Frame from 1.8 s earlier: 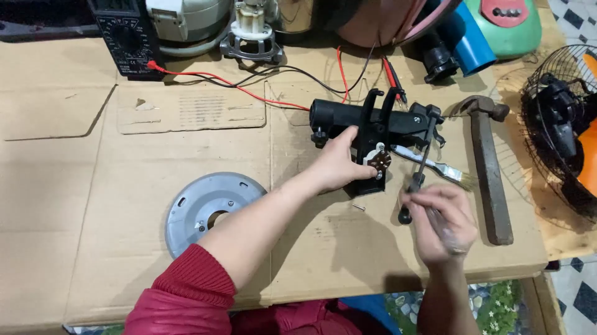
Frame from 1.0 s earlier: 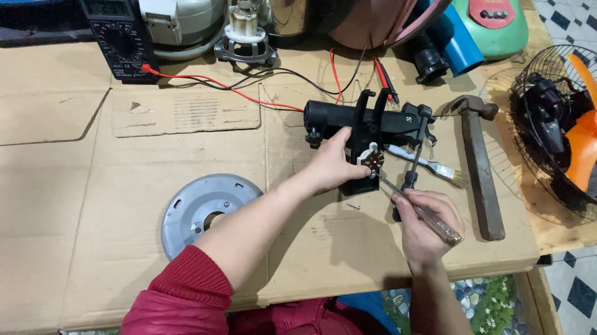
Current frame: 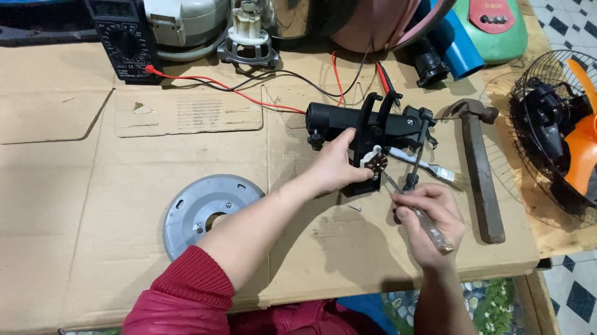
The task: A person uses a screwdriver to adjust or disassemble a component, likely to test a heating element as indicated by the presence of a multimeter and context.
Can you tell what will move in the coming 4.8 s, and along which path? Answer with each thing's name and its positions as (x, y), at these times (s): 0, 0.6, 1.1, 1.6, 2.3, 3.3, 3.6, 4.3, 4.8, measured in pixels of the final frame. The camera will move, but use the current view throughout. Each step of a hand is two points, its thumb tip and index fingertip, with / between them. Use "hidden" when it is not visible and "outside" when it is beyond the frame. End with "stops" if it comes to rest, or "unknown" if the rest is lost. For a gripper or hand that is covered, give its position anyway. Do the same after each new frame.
right hand: (398, 204)/(401, 197) (391, 204)/(404, 205) (391, 206)/(398, 209) (391, 203)/(397, 210) stops

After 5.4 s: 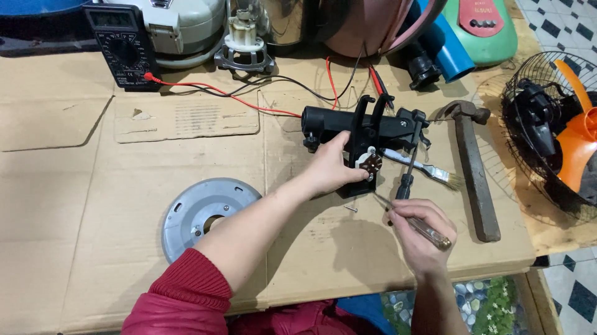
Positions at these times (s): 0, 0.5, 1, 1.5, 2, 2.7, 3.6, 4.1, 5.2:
clear-handled screwdriver: (412, 221) (412, 214) (414, 213) (414, 213) (413, 208) (417, 194) (419, 193) (423, 187) (416, 197)
right hand: (387, 210)/(393, 214) (388, 203)/(399, 207) (389, 202)/(398, 205) (389, 200)/(399, 204) (388, 196)/(403, 198) (393, 185)/(403, 183) (393, 184)/(405, 184) (403, 177)/(419, 175) (395, 188)/(398, 188)

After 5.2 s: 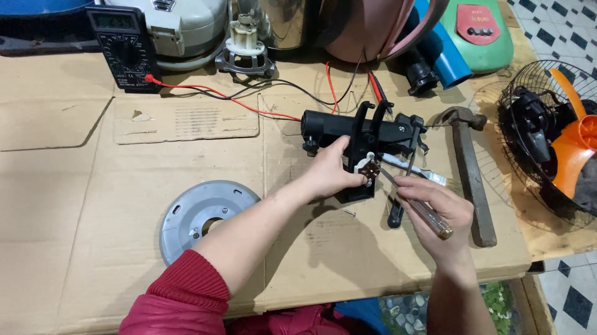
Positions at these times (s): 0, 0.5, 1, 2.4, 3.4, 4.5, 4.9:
clear-handled screwdriver: (413, 202) (416, 199) (422, 196) (419, 198) (411, 206) (422, 191) (423, 168)
black plastic bracket with rotary switch: (364, 153) (364, 152) (365, 153) (366, 154) (369, 155) (371, 154) (376, 157)
right hand: (393, 193)/(396, 193) (394, 191)/(400, 189) (403, 189)/(419, 186) (398, 189)/(412, 187) (401, 199)/(394, 199) (388, 176)/(397, 176) (400, 164)/(406, 175)

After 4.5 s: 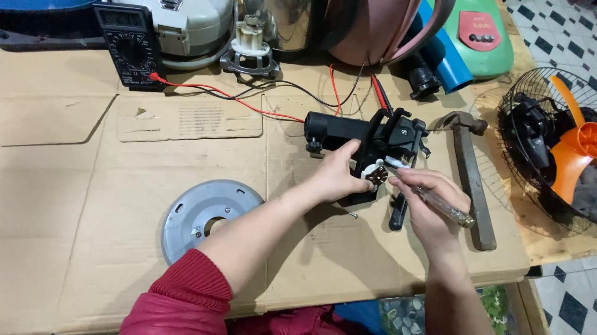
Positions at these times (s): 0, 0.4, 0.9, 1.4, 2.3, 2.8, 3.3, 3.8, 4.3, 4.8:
clear-handled screwdriver: (425, 195) (425, 172) (431, 170) (429, 187) (429, 175) (464, 216) (444, 205) (439, 178) (429, 183) (426, 183)
black plastic bracket with rotary switch: (374, 157) (379, 160) (371, 156) (370, 158) (366, 152) (369, 149) (367, 143) (370, 151) stops
left hand: (372, 187)/(367, 151) (377, 191)/(374, 156) (375, 187)/(367, 157) (372, 187)/(361, 161) (366, 177)/(363, 147) (350, 167)/(370, 139) (340, 157)/(375, 131) (363, 167)/(366, 136) (361, 170)/(365, 140) (360, 171)/(367, 141)
right hand: (391, 178)/(401, 179) (403, 168)/(409, 179) (415, 161)/(423, 157) (405, 178)/(420, 180) (426, 161)/(433, 171) (446, 208)/(460, 202) (429, 209)/(440, 194) (414, 174)/(428, 173) (408, 181)/(420, 181) (403, 183)/(411, 175)

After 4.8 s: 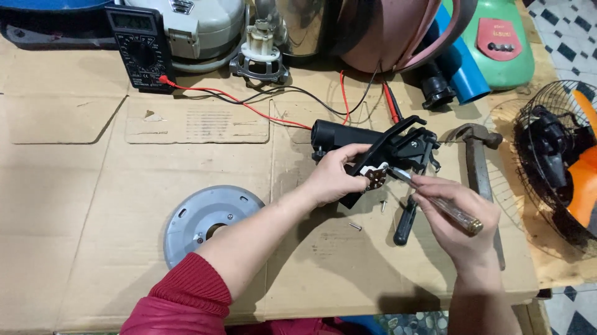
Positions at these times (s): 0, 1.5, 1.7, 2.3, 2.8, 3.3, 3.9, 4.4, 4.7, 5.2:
clear-handled screwdriver: (434, 199) (414, 202) (414, 202) (410, 207) (420, 186) (430, 182) (428, 203) (414, 203) (414, 201) (433, 215)
black plastic bracket with rotary switch: (378, 162) (359, 150) (360, 151) (359, 150) (361, 150) (370, 152) (361, 151) stops
left hand: (366, 181)/(375, 150) (351, 173)/(359, 133) (352, 174)/(362, 134) (353, 175)/(361, 135) (354, 175)/(363, 136) stops
right hand: (410, 198)/(419, 190) (394, 194)/(394, 192) (401, 194)/(397, 195) (400, 199)/(390, 201) (396, 178)/(404, 171) (405, 173)/(411, 167) (398, 195)/(410, 191) (395, 194)/(394, 197) (397, 188)/(390, 191) (409, 204)/(417, 203)

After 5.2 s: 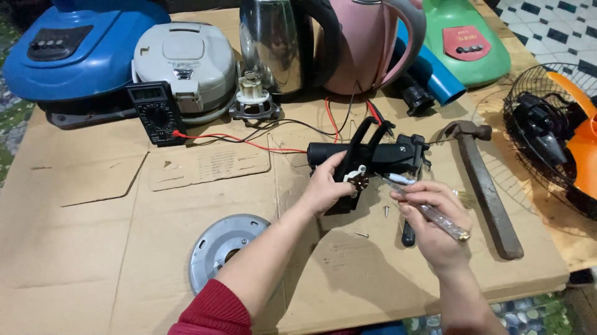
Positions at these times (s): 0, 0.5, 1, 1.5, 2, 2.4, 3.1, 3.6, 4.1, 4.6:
clear-handled screwdriver: (424, 207) (424, 197) (425, 201) (418, 215) (425, 200) (423, 199) (409, 214) (432, 182) (426, 180) (415, 200)
black plastic bracket with rotary switch: (356, 166) (363, 166) (362, 165) (365, 173) (362, 165) (361, 162) (369, 171) (357, 161) (353, 157) (351, 156)
left hand: (352, 186)/(355, 152) (361, 190)/(357, 152) (360, 189)/(356, 152) (362, 193)/(364, 157) (360, 189)/(357, 151) (361, 188)/(355, 149) (364, 194)/(366, 156) (361, 185)/(352, 148) (356, 178)/(347, 145) (357, 179)/(347, 144)
right hand: (399, 201)/(407, 199) (406, 188)/(416, 188) (392, 189)/(404, 192) (399, 204)/(395, 205) (402, 191)/(411, 191) (403, 190)/(411, 189) (398, 208)/(387, 208) (415, 178)/(429, 169) (414, 178)/(429, 177) (396, 193)/(412, 197)

